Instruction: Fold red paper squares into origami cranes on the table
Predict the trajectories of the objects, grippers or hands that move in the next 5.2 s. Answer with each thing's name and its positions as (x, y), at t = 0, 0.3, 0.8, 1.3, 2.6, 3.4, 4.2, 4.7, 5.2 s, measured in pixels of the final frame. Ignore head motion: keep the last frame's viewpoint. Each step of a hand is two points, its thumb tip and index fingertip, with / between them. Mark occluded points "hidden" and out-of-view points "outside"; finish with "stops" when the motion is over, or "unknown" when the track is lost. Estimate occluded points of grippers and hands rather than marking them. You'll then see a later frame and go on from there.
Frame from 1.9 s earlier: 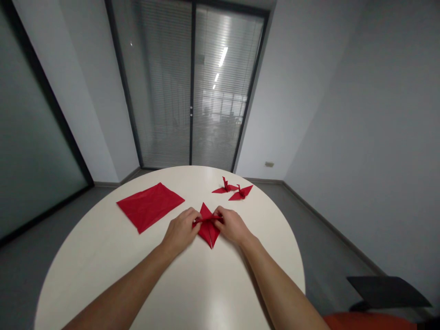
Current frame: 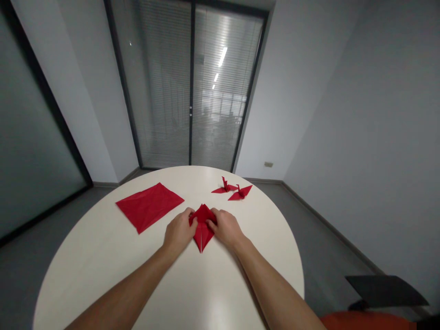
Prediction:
partly folded red origami paper: (203, 226) (206, 223) (208, 220) (210, 217) (215, 225) stops
left hand: (194, 218)/(195, 218) (194, 215)/(195, 212) (199, 219)/(202, 209) (205, 228)/(208, 210) (211, 244)/(216, 228) (210, 244)/(216, 230) (205, 233)/(211, 232) (204, 233)/(208, 230) (204, 234)/(211, 228)
right hand: (210, 222)/(211, 218) (214, 219)/(214, 216) (214, 213)/(216, 210) (217, 207)/(215, 207) (227, 209)/(222, 206) (224, 206)/(225, 202) (220, 211)/(219, 202) (222, 204)/(224, 205) (225, 206)/(222, 201)

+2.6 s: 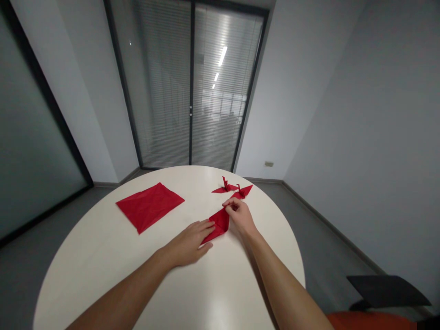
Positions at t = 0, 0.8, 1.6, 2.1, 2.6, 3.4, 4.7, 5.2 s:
left hand: (212, 244)/(218, 228) (212, 245)/(217, 230) (206, 233)/(212, 231) (205, 233)/(210, 229) (205, 234)/(213, 227) (196, 228)/(206, 225) (208, 238)/(215, 227) (209, 245)/(216, 227)
right hand: (228, 209)/(224, 206) (225, 206)/(226, 202) (221, 210)/(221, 201) (224, 204)/(225, 204) (226, 206)/(223, 200) (225, 213)/(226, 217) (223, 214)/(220, 203) (213, 222)/(210, 210)

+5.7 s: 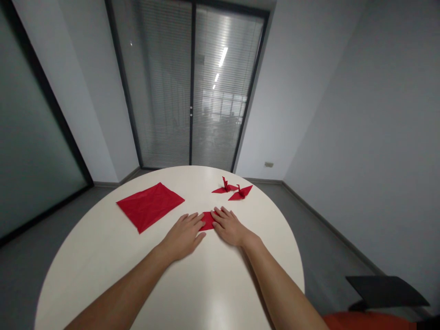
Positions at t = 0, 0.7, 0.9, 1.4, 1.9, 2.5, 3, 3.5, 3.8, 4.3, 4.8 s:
left hand: (205, 233)/(208, 224) (204, 233)/(209, 220) (204, 234)/(210, 221) (206, 236)/(211, 221) (202, 230)/(206, 227) (201, 225)/(204, 228) (200, 223)/(203, 226) (200, 221)/(202, 227) (199, 223)/(201, 225) (193, 228)/(202, 230) (203, 230)/(198, 217)
right hand: (213, 223)/(211, 213) (207, 232)/(207, 213) (208, 233)/(210, 210) (218, 226)/(211, 213) (219, 225)/(215, 223) (218, 222)/(216, 226) (217, 221)/(215, 224) (211, 222)/(213, 226) (210, 222)/(212, 224) (217, 220)/(213, 221) (223, 225)/(214, 227)

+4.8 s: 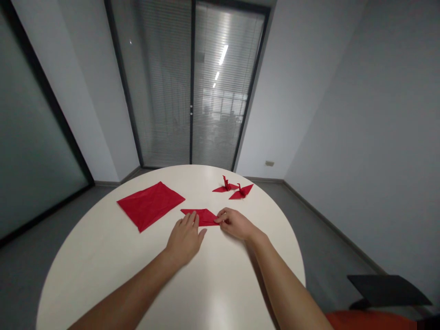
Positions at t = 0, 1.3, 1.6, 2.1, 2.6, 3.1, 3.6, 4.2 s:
partly folded red origami paper: (204, 217) (205, 221) (207, 222) (209, 224) stops
left hand: (204, 229)/(199, 216) (204, 223)/(199, 215) (204, 223)/(203, 214) (206, 224)/(206, 216) (208, 230)/(210, 217) (213, 243)/(210, 217) (212, 234)/(212, 221) (206, 231)/(212, 227)
right hand: (224, 224)/(215, 226) (221, 237)/(218, 232) (223, 226)/(217, 227) (217, 232)/(207, 227) stops

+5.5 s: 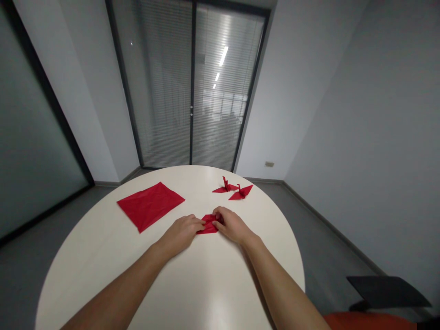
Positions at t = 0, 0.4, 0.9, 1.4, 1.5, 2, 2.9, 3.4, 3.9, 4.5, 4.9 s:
partly folded red origami paper: (209, 224) (208, 223) (205, 218) (206, 216) (206, 216) (206, 217) (208, 223) (210, 228) (212, 232) stops
left hand: (198, 229)/(209, 231) (204, 240)/(206, 228) (199, 236)/(194, 221) (205, 233)/(208, 218) (205, 234)/(207, 219) (205, 234)/(208, 219) (204, 230)/(209, 226) (205, 232)/(207, 232) (204, 231)/(205, 232) stops
right hand: (217, 222)/(212, 217) (217, 223)/(211, 228) (204, 230)/(206, 214) (208, 227)/(206, 213) (209, 227)/(208, 213) (212, 225)/(209, 209) (213, 224)/(205, 220) (213, 224)/(207, 220) (213, 224)/(210, 219) (212, 223)/(210, 220) (210, 230)/(207, 216)

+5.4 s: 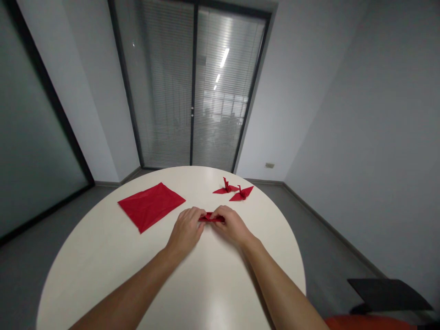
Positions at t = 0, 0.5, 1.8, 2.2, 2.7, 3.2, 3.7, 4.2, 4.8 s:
partly folded red origami paper: (210, 218) (209, 223) (207, 223) (207, 222) (207, 220) (206, 220) (210, 230) (206, 232) (210, 228)
left hand: (201, 223)/(206, 219) (203, 229)/(206, 228) (196, 222)/(196, 224) (199, 229)/(207, 230) (210, 243)/(208, 225) (199, 231)/(193, 218) (209, 233)/(210, 226) (202, 230)/(211, 230) (205, 234)/(215, 228)
right hand: (216, 222)/(210, 221) (212, 232)/(210, 224) (217, 226)/(219, 230) (216, 229)/(207, 231) (214, 229)/(209, 231) (215, 230)/(208, 228) (220, 227)/(209, 224) (217, 235)/(208, 233) (218, 232)/(212, 228)

